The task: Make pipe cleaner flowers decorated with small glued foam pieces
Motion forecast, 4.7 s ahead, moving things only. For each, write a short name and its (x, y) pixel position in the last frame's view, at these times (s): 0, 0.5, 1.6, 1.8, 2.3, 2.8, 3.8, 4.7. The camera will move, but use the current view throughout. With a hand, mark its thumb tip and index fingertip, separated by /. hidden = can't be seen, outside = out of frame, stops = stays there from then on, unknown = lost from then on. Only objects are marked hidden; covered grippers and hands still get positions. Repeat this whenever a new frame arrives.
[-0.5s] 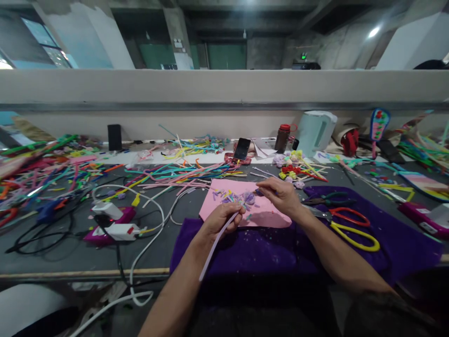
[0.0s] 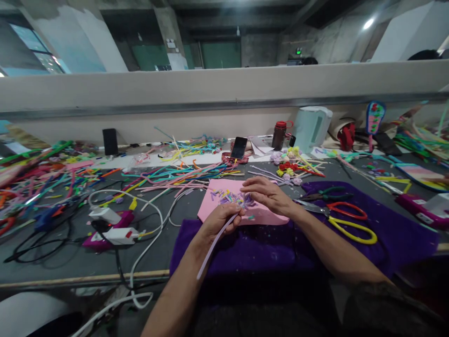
lavender pipe cleaner flower: (229, 221) (229, 221) (220, 213) (215, 214) (223, 211) (230, 211) (211, 195) (225, 217)
left hand: (240, 207)/(243, 215) (241, 207)/(244, 214) (226, 197)/(229, 201) (220, 195)/(221, 200) (223, 194)/(226, 196) (230, 196)/(235, 196) (212, 189)/(214, 189) (226, 196)/(229, 198)
right hand: (253, 195)/(242, 191) (253, 196)/(242, 195) (249, 202)/(249, 205) (252, 199)/(250, 199) (245, 200)/(243, 203) (233, 211)/(236, 216) (248, 208)/(248, 210) (245, 196)/(244, 200)

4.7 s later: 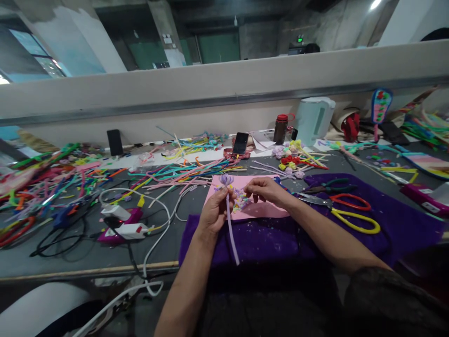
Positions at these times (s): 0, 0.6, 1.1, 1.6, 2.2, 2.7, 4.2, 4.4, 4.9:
blue hot glue gun: (277, 181) (277, 181) (277, 181) (277, 181) (277, 181) (273, 183) (269, 174) (266, 176) (258, 183)
left hand: (228, 191)/(231, 193) (231, 192)/(234, 193) (233, 192)/(236, 193) (231, 191)/(234, 193) (214, 187)/(218, 187) (225, 189)/(228, 190) (229, 193)/(232, 194) stops
right hand: (247, 190)/(245, 194) (262, 177)/(265, 179) (279, 176)/(282, 183) (243, 203)/(238, 201) (267, 182)/(266, 184) (278, 190)/(285, 191) (271, 185)/(265, 182) (268, 189)/(263, 187) (264, 197)/(260, 195)

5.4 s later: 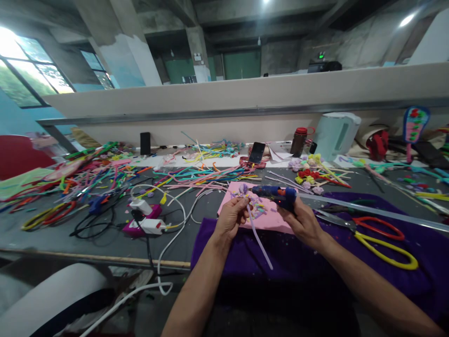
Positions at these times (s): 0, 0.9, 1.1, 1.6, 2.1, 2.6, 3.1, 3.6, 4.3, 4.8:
blue hot glue gun: (279, 195) (278, 197) (277, 197) (276, 198) (278, 197) (298, 187) (288, 186) (287, 187) (279, 191) (295, 196)
right hand: (281, 210)/(283, 208) (281, 212)/(282, 210) (280, 212)/(282, 210) (280, 212)/(281, 211) (281, 211)/(281, 207) (297, 202)/(292, 198) (293, 191)/(294, 186) (291, 190)/(290, 188) (281, 189)/(280, 189) (258, 193)/(258, 193)

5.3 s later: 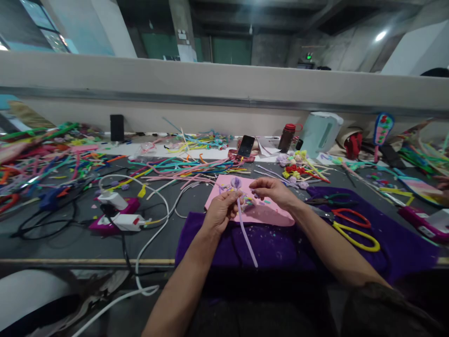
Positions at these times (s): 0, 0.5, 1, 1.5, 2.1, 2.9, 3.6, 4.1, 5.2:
right hand: (255, 192)/(251, 189) (250, 189)/(248, 186) (251, 190)/(249, 186) (249, 193)/(246, 194) (252, 190)/(249, 189) (251, 191)/(249, 187) (253, 189)/(252, 183) (249, 191)/(249, 186) (249, 199)/(246, 200)

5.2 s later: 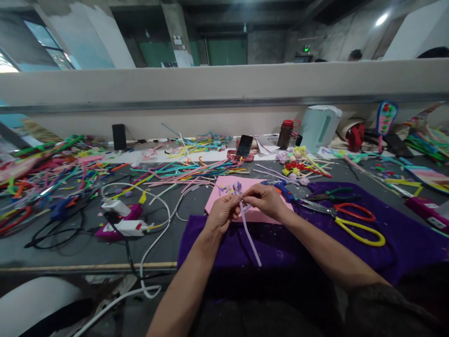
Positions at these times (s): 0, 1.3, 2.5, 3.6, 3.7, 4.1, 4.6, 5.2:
lavender pipe cleaner flower: (243, 217) (236, 219) (236, 223) (235, 223) (235, 223) (234, 222) (233, 217) (234, 214)
left hand: (242, 197)/(241, 204) (243, 199)/(245, 203) (248, 207)/(249, 214) (248, 207)/(249, 213) (248, 207)/(249, 213) (247, 204)/(247, 210) (237, 194)/(239, 198) (233, 192)/(236, 194)
right hand: (246, 199)/(243, 201) (253, 189)/(251, 190) (256, 198)/(256, 200) (255, 197)/(254, 199) (255, 197)/(254, 198) (258, 192)/(251, 189) (241, 206)/(241, 201) (254, 189)/(252, 191)

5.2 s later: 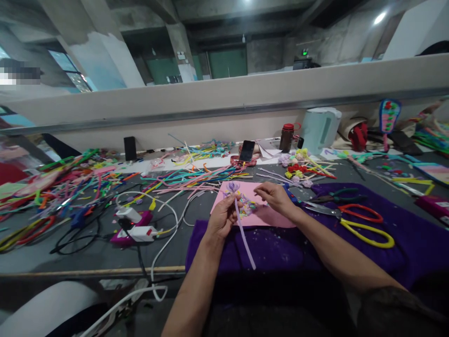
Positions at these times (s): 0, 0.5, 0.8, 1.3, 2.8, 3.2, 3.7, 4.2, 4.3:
lavender pipe cleaner flower: (239, 217) (243, 215) (242, 207) (244, 209) (226, 214) (226, 215) (231, 216) (242, 217) (242, 217)
left hand: (236, 196)/(239, 198) (238, 195)/(240, 198) (238, 196)/(239, 198) (238, 198)/(241, 198) (226, 196)/(226, 197) (226, 196)/(227, 198) (232, 196)/(233, 199) (237, 197)/(239, 201) (237, 197)/(239, 202)
right hand: (257, 192)/(255, 194) (251, 199)/(252, 206) (241, 212)/(244, 216) (241, 210)/(243, 216) (255, 201)/(252, 202) (240, 198)/(242, 198) (245, 192)/(245, 193) (244, 197)/(243, 197) (243, 198)/(241, 198)

